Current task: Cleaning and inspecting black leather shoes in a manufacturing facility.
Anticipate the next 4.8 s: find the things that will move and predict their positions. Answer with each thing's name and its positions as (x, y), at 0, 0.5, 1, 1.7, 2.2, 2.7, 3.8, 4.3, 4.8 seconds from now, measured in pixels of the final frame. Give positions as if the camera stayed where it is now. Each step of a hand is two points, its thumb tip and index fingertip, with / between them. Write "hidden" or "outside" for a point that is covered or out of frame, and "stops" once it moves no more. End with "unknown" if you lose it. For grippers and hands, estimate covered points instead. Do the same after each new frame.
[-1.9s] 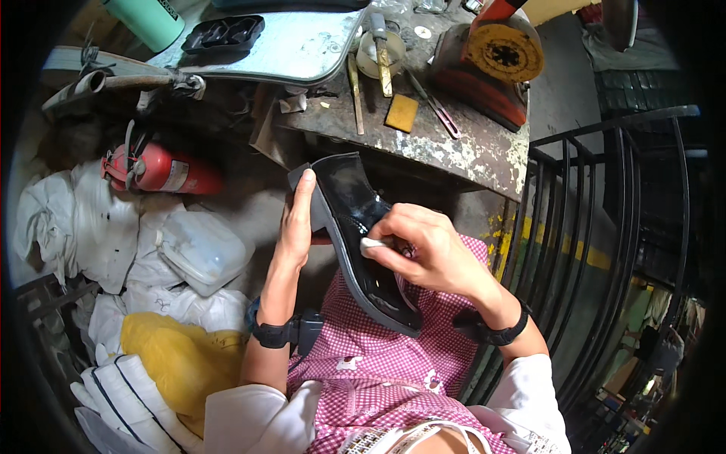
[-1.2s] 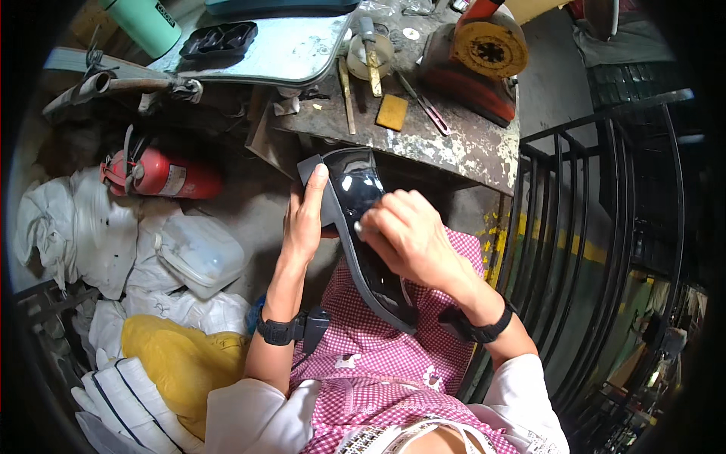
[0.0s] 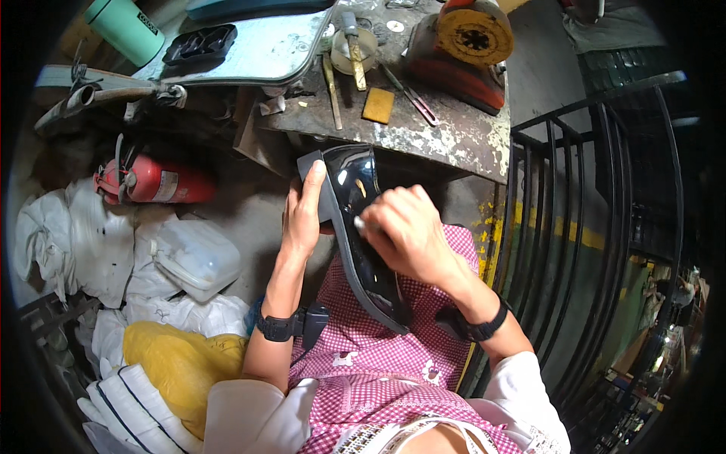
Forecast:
black leather lace-up shoe: (358, 238) (360, 239) (361, 238) (362, 242) (362, 243) (362, 245) (314, 270) (425, 253) hidden
small white cloth wad: (360, 222) (359, 236) (367, 218) (364, 241) (362, 231) (368, 255) (376, 100) stops
left hand: (313, 168)/(329, 172) (314, 166)/(337, 171) (319, 165)/(340, 177) (320, 167)/(338, 174) (321, 166)/(342, 177) (324, 170)/(347, 177) (255, 202)/(290, 195) (364, 155)/(396, 137) (497, 262)/(498, 255)
right hand: (367, 237)/(374, 230) (371, 243)/(380, 236) (370, 231)/(380, 227) (373, 250)/(383, 244) (369, 244)/(378, 238) (374, 251)/(381, 244) (396, 139)/(390, 109) (499, 329)/(488, 282) outside

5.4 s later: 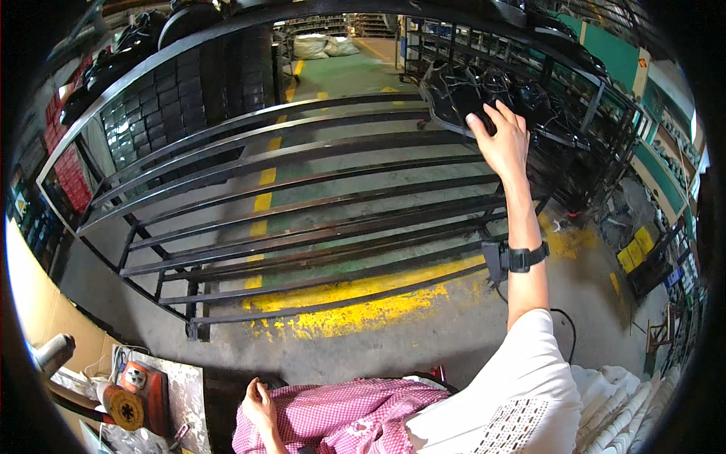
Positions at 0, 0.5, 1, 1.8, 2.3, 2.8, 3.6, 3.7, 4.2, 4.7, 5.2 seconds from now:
left hand: (259, 385)/(257, 381) (266, 385)/(261, 380) (251, 401)/(249, 391) outside outside (276, 453)/(276, 449) (267, 431)/(270, 431) (271, 435)/(277, 435) (303, 451)/(309, 453) outside outside
right hand: (469, 121)/(489, 105) (465, 124)/(480, 103) (345, 210)/(345, 197) (268, 398)/(255, 389) (281, 408)/(271, 394) (279, 403)/(269, 394) (269, 400)/(268, 396) (253, 396)/(254, 388) (143, 377)/(152, 367) (145, 376)/(153, 370) (251, 354)/(259, 354)

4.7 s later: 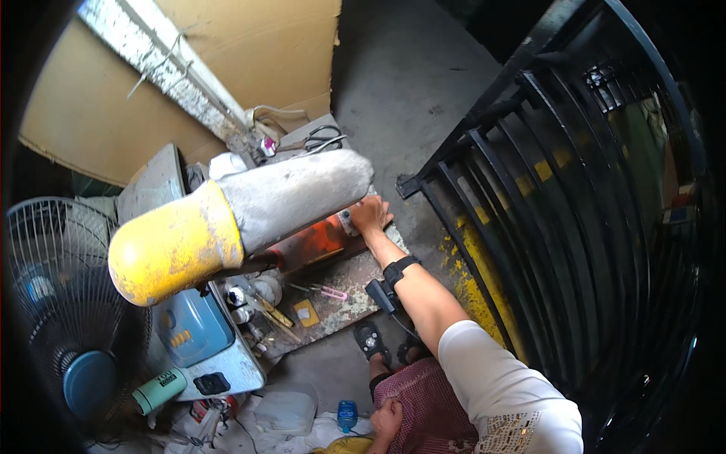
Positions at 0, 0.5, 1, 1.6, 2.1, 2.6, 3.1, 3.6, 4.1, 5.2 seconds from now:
left hand: (397, 402)/(395, 402) (370, 382)/(375, 384) (418, 331)/(421, 335) (383, 337)/(383, 341) (464, 309)/(457, 315) (647, 275)/(643, 268) (640, 298)/(636, 299) (590, 312)/(584, 310) (565, 322)/(557, 323) (597, 341)/(592, 338)
right hand: (346, 200)/(359, 200) (476, 338)/(475, 340) (541, 391)/(531, 394) (546, 422)/(529, 434) (560, 436)/(545, 445) (605, 453)/(604, 448) unknown

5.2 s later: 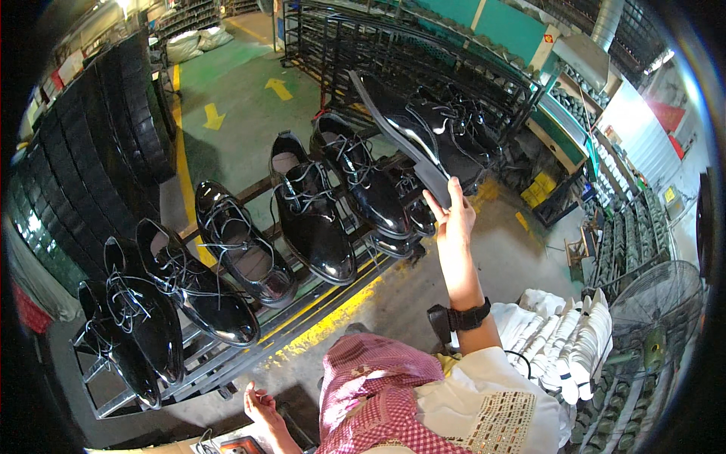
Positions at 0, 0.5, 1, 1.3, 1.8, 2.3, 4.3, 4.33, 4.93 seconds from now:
black leather lace-up shoe: (417, 134) (422, 148) (417, 169) (418, 194) (428, 164) (409, 166) (406, 175) stops
left hand: (250, 387)/(251, 385) (253, 381)/(258, 379) (253, 400)/(256, 399) (255, 382)/(262, 379) (276, 361)/(286, 352) (259, 402)/(264, 400) (266, 388)/(271, 382) (266, 388)/(271, 382) (210, 378)/(217, 365)
right hand: (453, 179)/(444, 186) (443, 206)/(458, 195) (424, 233)/(447, 226) (434, 269)/(451, 267) (439, 210)/(486, 197) (429, 201)/(452, 187) (241, 323)/(223, 289) (238, 323)/(222, 290) (382, 265)/(369, 267)

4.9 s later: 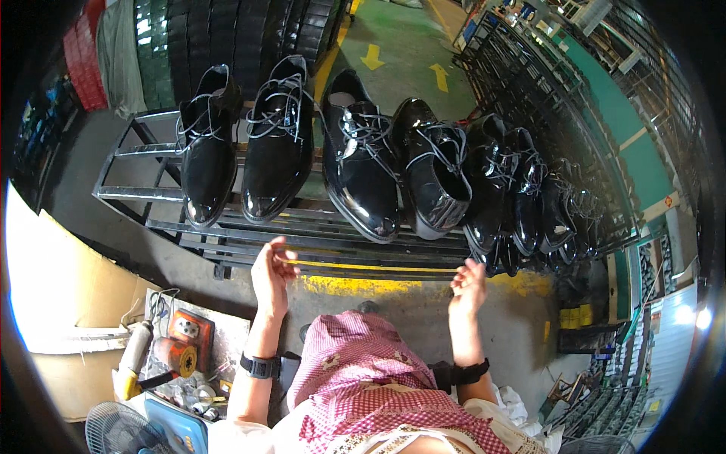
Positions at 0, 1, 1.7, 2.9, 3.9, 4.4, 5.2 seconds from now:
black metal rolling shoe rack: (380, 221) (394, 221) (401, 248) (501, 243) (540, 240) (567, 271) (578, 323)
left hand: (267, 245)/(283, 240) (253, 213)/(255, 202) (261, 178)/(263, 166) (417, 183)/(424, 168) (521, 150)/(520, 157) (568, 196)/(562, 200) (585, 278)/(588, 271)
right hand: (482, 265)/(468, 260) (503, 246)/(513, 238) (500, 293)/(505, 289) (585, 271)/(585, 271) (595, 289)/(596, 288) (609, 315)/(611, 315) (606, 369)/(606, 371)

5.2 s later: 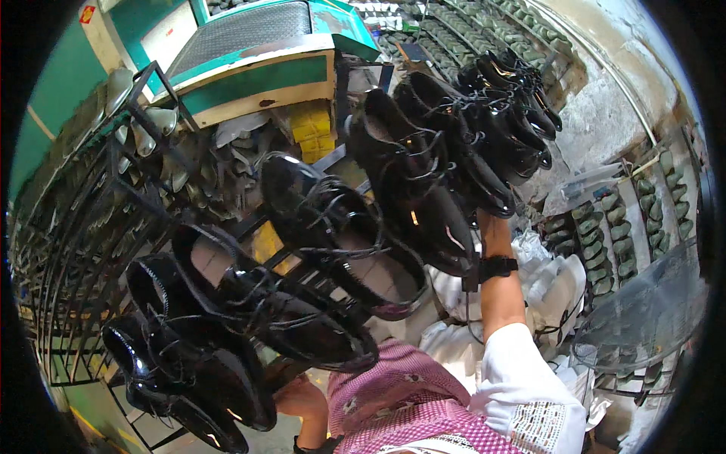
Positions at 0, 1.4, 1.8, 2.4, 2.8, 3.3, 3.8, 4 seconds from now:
black metal rolling shoe rack: (357, 255) (389, 158) (396, 137) (360, 129) stops
black leather lace-up shoe: (340, 233) (340, 233) (340, 233) (462, 64) (503, 19) (294, 243) (319, 372) (314, 375)
left hand: (271, 378)/(256, 376) (409, 161)/(412, 162) (378, 127)/(387, 121) (339, 327)/(341, 323) (359, 350)/(359, 343) (328, 389)/(300, 362) outside outside
right hand: (483, 156)/(483, 148) (533, 138)/(538, 145) (556, 136)/(551, 137) (478, 74)/(489, 74) (533, 46)/(533, 39) (300, 238)/(325, 252) outside outside

